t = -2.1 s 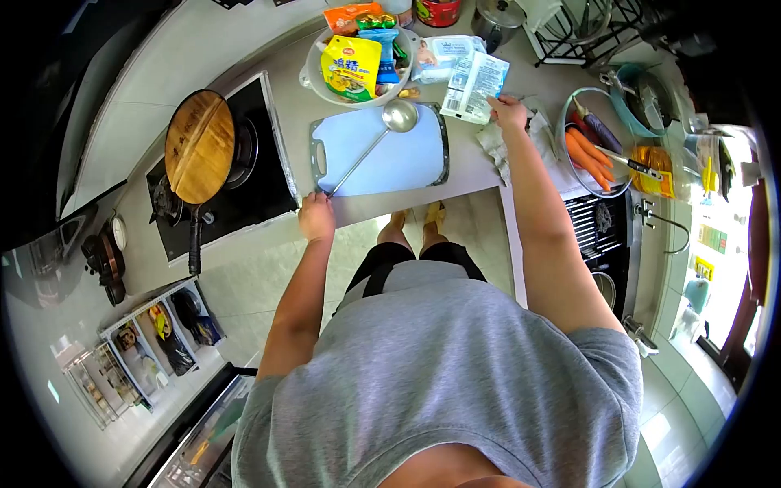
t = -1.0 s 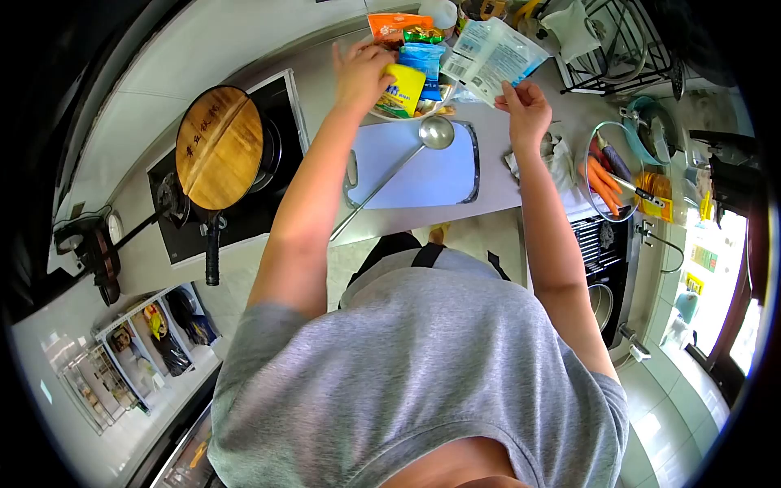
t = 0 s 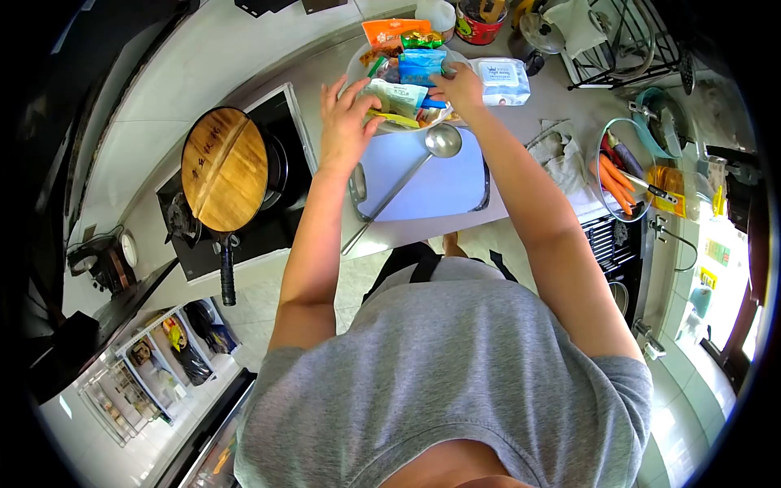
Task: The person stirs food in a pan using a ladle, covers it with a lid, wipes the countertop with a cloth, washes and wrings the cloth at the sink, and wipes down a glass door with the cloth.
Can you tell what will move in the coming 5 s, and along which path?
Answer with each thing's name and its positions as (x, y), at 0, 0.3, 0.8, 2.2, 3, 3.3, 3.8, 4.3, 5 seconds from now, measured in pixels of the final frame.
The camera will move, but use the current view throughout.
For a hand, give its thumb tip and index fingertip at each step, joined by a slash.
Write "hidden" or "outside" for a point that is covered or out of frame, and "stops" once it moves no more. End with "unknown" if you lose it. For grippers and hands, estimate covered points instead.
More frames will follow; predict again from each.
pale blue and white seasoning packet: (397, 98) (397, 98) (403, 114) hidden hidden hidden hidden hidden hidden
yellow seasoning packet: (395, 120) (394, 118) (402, 122) (407, 133) (405, 128) (403, 132) (401, 133) (405, 135) (401, 110)
bright blue packet: (420, 67) (408, 75) (403, 105) (400, 113) (398, 114) (404, 124) (407, 120) (408, 120) hidden
clear zip bag with pink print: (379, 67) (379, 67) (379, 67) (376, 70) (395, 53) (366, 97) (374, 89) (355, 92) (375, 81)
white and navy packet with Chinese lettering: hidden hidden hidden (338, 83) (338, 83) (338, 83) (382, 72) (361, 45) (363, 56)
left hand: (379, 120)/(379, 103) (380, 119)/(375, 75) (384, 125)/(394, 99) (380, 135)/(393, 123) (385, 127)/(393, 122) (383, 125)/(391, 122) (380, 124)/(391, 119) (382, 126)/(391, 119) (380, 101)/(386, 95)
right hand: (434, 80)/(437, 71) (427, 90)/(424, 83) (414, 96)/(405, 89) (401, 57)/(403, 49) (443, 39)/(437, 35) (411, 110)/(397, 104) (431, 81)/(435, 77) (393, 21)/(389, 17) (387, 30)/(386, 23)

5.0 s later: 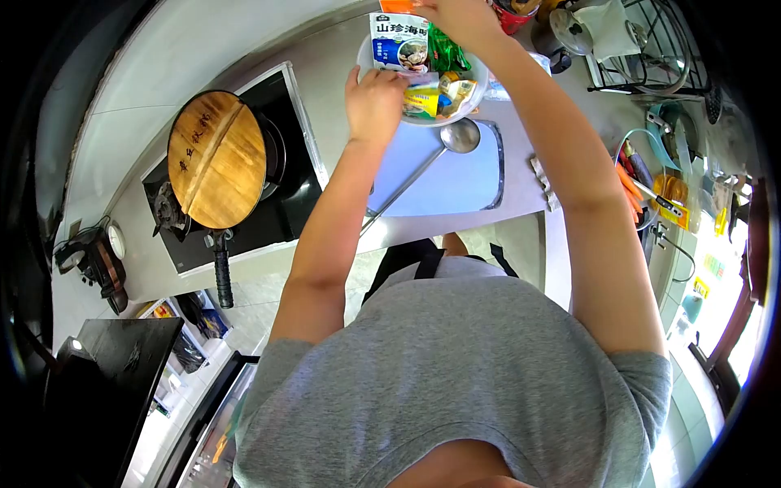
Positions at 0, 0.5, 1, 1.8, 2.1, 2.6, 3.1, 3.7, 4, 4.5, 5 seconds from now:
pale blue and white seasoning packet: hidden hidden hidden hidden hidden hidden hidden hidden (423, 75) (414, 72) (363, 52)
yellow seasoning packet: (420, 101) (419, 86) (413, 88) (445, 91) (430, 79) (422, 74) (416, 77) (427, 82) (431, 97) (424, 94) (380, 71)
clear zip bag with pink print: (422, 81) (413, 49) (409, 49) (429, 61) (407, 43) hidden hidden hidden (400, 81) (393, 76) (345, 65)
white and navy packet with Chinese lettering: (399, 43) (399, 35) (390, 38) (398, 48) (382, 40) (359, 43) (368, 49) (377, 54) (380, 44) (378, 41) (328, 39)
small orange and white sachet: (456, 90) (461, 91) (466, 91) (464, 77) (454, 106) (433, 109) (457, 98) (453, 78) (473, 88) (468, 85) (419, 53)
white plastic basket of packets: (422, 76) (422, 76) (422, 76) (422, 76) (422, 76) (422, 76) (422, 76) (422, 76) (424, 77) (419, 71) (374, 52)
pack of wet wipes: (517, 78) (517, 78) (517, 78) (517, 78) (517, 78) (517, 78) (517, 78) (517, 78) (517, 78) (509, 79) (544, 86)
left hand: (398, 90)/(405, 84) (391, 63)/(396, 63) (385, 67)/(389, 63) (423, 81)/(417, 84) (410, 67)/(399, 67) (388, 63)/(391, 61) (378, 63)/(379, 68) (419, 95)/(404, 82) (381, 109)/(355, 96) (404, 112)/(412, 111) (370, 98)/(373, 89)
right hand: (414, 11)/(412, 3) (448, 111)/(450, 104) (483, 63)/(485, 61) (483, 51)/(473, 36) (474, 60)/(463, 40) (444, 115)/(450, 107) (472, 75)/(476, 76) (466, 60)/(458, 39) (534, 77)/(534, 46) (524, 99)/(520, 57) (553, 103)/(566, 80)

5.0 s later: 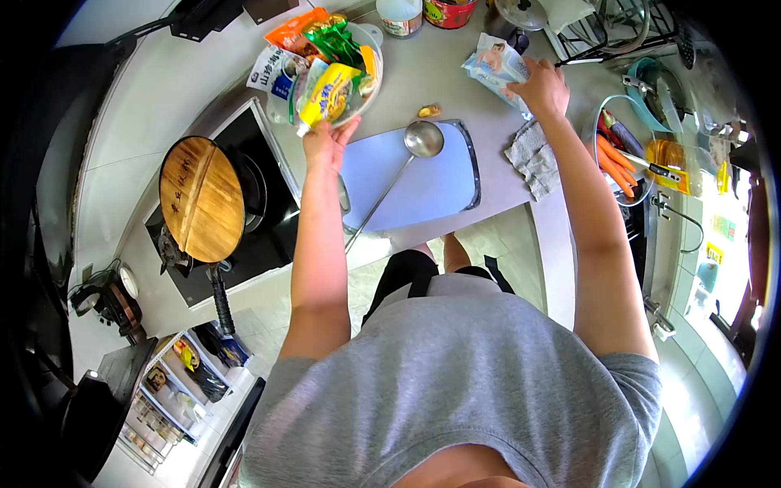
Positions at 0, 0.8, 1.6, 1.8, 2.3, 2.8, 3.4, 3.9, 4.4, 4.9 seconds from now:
pale blue and white seasoning packet: (314, 78) (310, 60) hidden hidden hidden hidden hidden hidden hidden hidden
yellow seasoning packet: (328, 94) (329, 75) stops
clear zip bag with pink print: (299, 94) (296, 73) hidden hidden hidden hidden hidden hidden hidden hidden
small orange and white sachet: (367, 67) (367, 50) hidden hidden hidden hidden hidden hidden hidden hidden
pack of wet wipes: (500, 72) (516, 78) stops
small piece of ginger: (428, 111) (426, 111) (539, 216) (583, 213) (618, 198) hidden hidden hidden hidden hidden
left hand: (327, 120)/(331, 111) (363, 206)/(361, 196) (453, 227)/(458, 217) (483, 237)/(488, 228) (472, 226)/(479, 219) (518, 234)/(520, 230) (559, 312)/(562, 309) (554, 321)/(557, 317) (550, 329)/(555, 325) (493, 308)/(506, 289)
right hand: (514, 87)/(524, 60) (436, 115)/(432, 102) (543, 222)/(541, 218) (584, 223)/(584, 219) (610, 257)/(617, 253) (574, 349)/(563, 349) (576, 390)/(582, 397) (593, 393)/(597, 396) (596, 393)/(603, 398) (587, 353)/(605, 350)

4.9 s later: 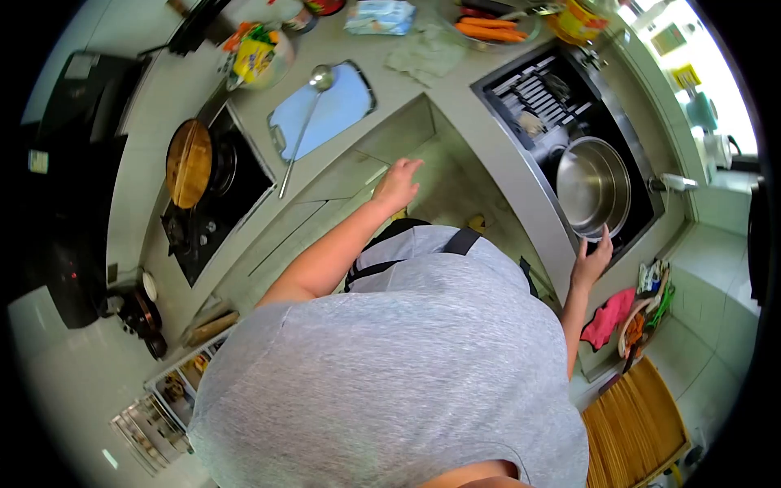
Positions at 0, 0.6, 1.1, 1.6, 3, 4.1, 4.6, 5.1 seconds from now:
grey-green cleaning cloth: (426, 55) (426, 55) (426, 55) (426, 55) (420, 117) (531, 199) (574, 284) (456, 93)
left hand: (412, 185)/(417, 161) (282, 188)/(276, 183) (284, 181)/(279, 175) (282, 177)/(277, 170) (346, 140)/(349, 125) (368, 133)/(376, 113) stops
right hand: (584, 238)/(605, 224) (332, 157)/(328, 144) (326, 145)/(321, 131) (366, 87)/(356, 71) (397, 135)/(412, 114) (522, 186)/(545, 184) (572, 271)/(588, 273) (439, 93)/(447, 76)

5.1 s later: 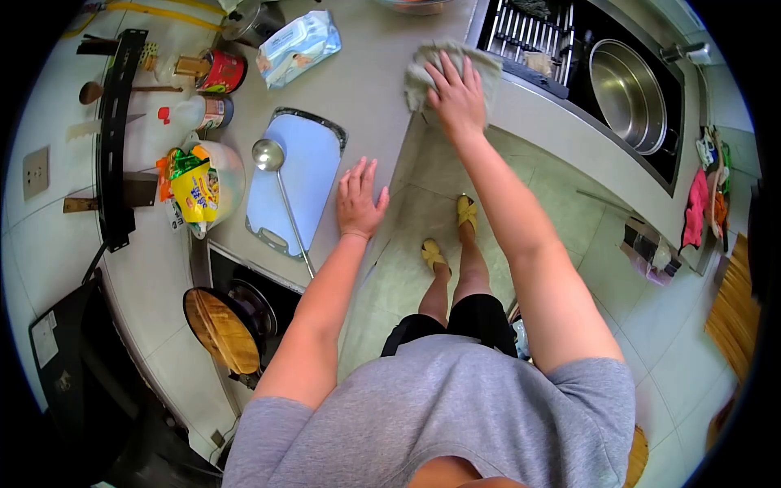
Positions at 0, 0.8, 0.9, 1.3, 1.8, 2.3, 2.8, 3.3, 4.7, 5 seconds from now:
grey-green cleaning cloth: (451, 78) (391, 86) (393, 72) (559, 155) (514, 101) (603, 152) (602, 154) (637, 176) (722, 108) (695, 85)
left hand: (384, 189)/(373, 161) (381, 190)/(360, 166) (378, 191)/(358, 168) (381, 191)/(364, 170) (384, 191)/(368, 166) (386, 192)/(376, 164) (388, 193)/(376, 165) (386, 191)/(373, 163) (607, 111)/(606, 87) (604, 130)/(605, 103)
right hand: (434, 91)/(432, 65) (373, 99)/(369, 77) (376, 83)/(372, 61) (554, 155)/(552, 132) (503, 110)/(513, 87) (588, 156)/(593, 133) (583, 151)/(598, 136) (620, 188)/(628, 165) (721, 112)/(720, 108) (682, 77)/(692, 69)

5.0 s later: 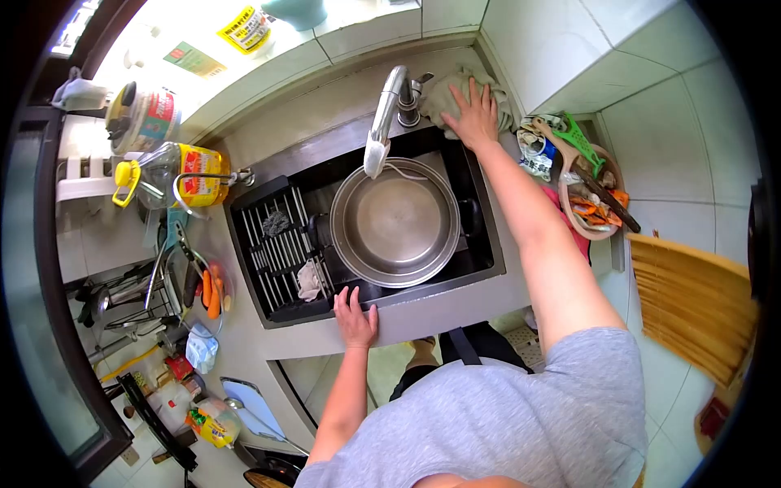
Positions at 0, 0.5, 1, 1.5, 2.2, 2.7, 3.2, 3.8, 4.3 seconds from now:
grey-green cleaning cloth: (464, 102) (458, 71) (432, 150) (352, 116) (274, 136) (278, 164) (370, 141) (407, 223) (403, 218)
right hand: (446, 110)/(451, 81) (432, 77)/(435, 53) (426, 158)/(416, 134) (352, 123)/(348, 94) (261, 136)/(258, 120) (268, 165)/(256, 155) (370, 145)/(361, 124) (416, 208)/(411, 184) (398, 238)/(396, 201)

